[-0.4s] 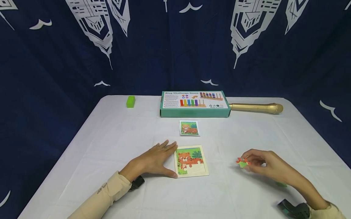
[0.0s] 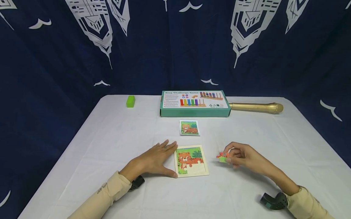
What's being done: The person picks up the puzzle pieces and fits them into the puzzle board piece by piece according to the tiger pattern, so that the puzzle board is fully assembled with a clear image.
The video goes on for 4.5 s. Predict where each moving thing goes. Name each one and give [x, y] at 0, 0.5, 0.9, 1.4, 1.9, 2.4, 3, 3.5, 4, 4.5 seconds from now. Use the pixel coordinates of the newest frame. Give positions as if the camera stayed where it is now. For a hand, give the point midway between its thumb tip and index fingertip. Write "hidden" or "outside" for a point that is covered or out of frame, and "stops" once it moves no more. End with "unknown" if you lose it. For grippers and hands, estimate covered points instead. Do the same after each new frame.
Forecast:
orange and green tiger puzzle edge piece: [223, 157] [206, 159] [198, 161] [192, 164] [190, 167] stops
right hand: [230, 158] [213, 157] [205, 159] [200, 163] [198, 165] [197, 165] [198, 168] [197, 170] [196, 174] [197, 171]

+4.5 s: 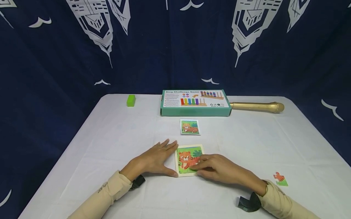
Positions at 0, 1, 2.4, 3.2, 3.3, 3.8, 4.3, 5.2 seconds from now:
orange and green tiger puzzle corner piece: [281, 179] [281, 179] [264, 166] [232, 149] [229, 149] [216, 152] [205, 159] [201, 165]
right hand: [197, 171] [270, 172] [268, 164] [237, 150] [234, 150] [221, 152] [209, 160] [205, 166]

